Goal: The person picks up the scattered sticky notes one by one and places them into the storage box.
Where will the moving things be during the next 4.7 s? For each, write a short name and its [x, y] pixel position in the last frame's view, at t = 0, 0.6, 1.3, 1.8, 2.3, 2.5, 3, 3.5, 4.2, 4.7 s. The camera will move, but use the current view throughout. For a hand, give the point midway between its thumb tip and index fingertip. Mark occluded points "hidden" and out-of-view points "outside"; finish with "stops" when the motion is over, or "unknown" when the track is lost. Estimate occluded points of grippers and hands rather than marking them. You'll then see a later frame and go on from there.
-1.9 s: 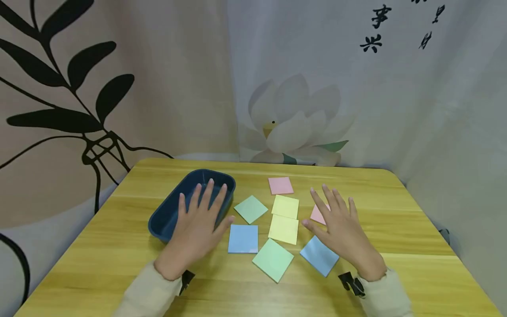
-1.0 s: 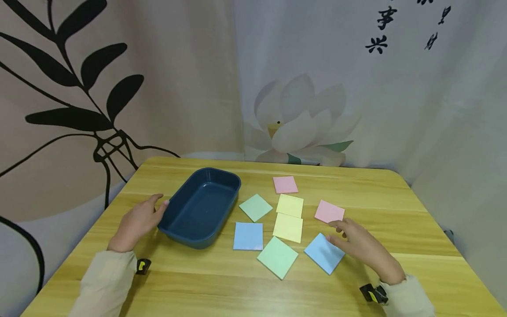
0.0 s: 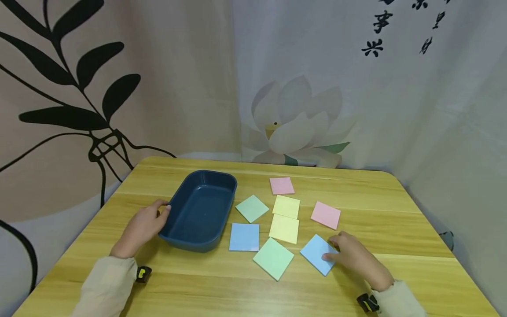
blue sticky note pad: [319, 254] [319, 253] [319, 253] [319, 253] [319, 253] [319, 253] [320, 253] [315, 242] [282, 213] [243, 204]
right hand: [320, 250] [320, 251] [321, 251] [320, 250] [321, 252] [322, 250] [322, 246] [317, 233] [284, 203] [247, 194]

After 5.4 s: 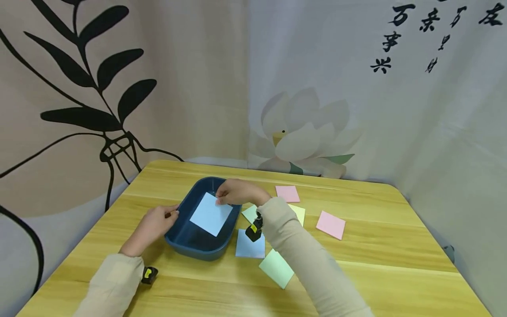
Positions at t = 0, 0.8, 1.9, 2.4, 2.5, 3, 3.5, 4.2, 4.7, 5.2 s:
blue sticky note pad: [211, 214] [199, 228] [202, 236] stops
right hand: [216, 202] [200, 217] [203, 225] [202, 220] [203, 219] [245, 208] [312, 205] [331, 215] [331, 225] [330, 222]

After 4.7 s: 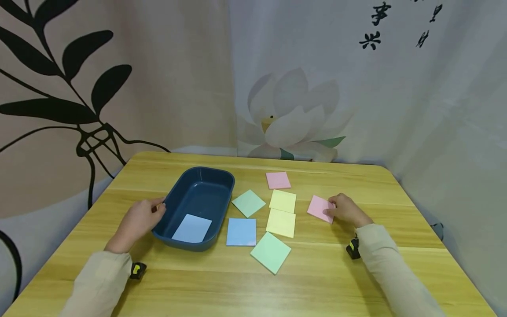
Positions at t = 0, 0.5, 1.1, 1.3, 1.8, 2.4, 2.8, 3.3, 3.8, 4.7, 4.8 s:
pink sticky note pad: [322, 209] [322, 209] [322, 208] [322, 208] [322, 209] [327, 205] [320, 201] [300, 193] [275, 193] [223, 202] [217, 203]
right hand: [322, 211] [322, 208] [321, 206] [321, 206] [324, 202] [330, 198] [322, 192] [304, 185] [280, 184] [228, 191] [223, 193]

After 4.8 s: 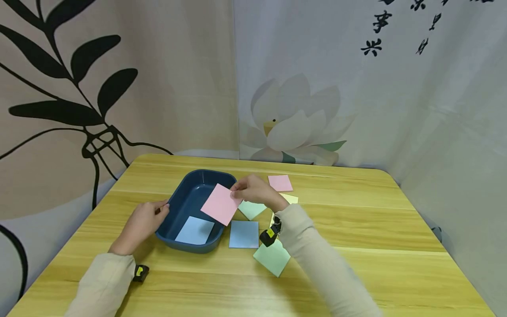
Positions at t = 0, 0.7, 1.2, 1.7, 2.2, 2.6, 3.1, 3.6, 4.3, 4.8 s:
pink sticky note pad: [221, 204] [202, 219] [198, 226] [198, 229] stops
right hand: [227, 194] [205, 207] [199, 215] [199, 218] [205, 219] [205, 220] [203, 221] [205, 218] [215, 209] [236, 216]

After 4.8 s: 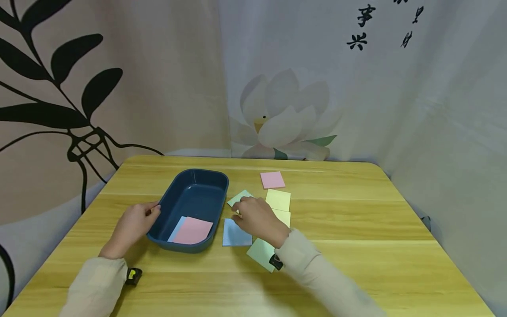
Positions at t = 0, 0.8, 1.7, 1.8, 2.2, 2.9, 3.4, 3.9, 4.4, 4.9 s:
green sticky note pad: [263, 254] [263, 254] [266, 251] [266, 251] [266, 251] [267, 250] [267, 251] [261, 240] [244, 218] [221, 207]
right hand: [228, 215] [265, 238] [270, 249] [269, 249] [270, 250] [271, 246] [270, 239] [264, 227] [247, 205] [225, 195]

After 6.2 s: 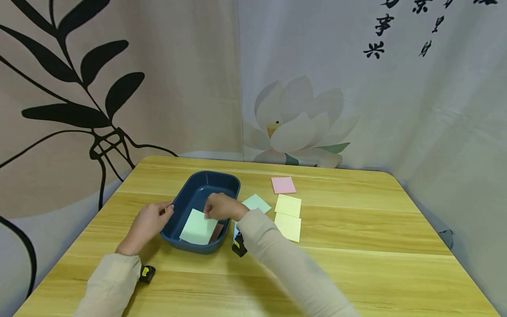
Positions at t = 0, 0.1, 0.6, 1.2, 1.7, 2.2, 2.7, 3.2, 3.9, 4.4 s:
right hand: [202, 217] [200, 218] [203, 221] [204, 220] [206, 223] [208, 222] [240, 213] [283, 219] [289, 225] [290, 226]

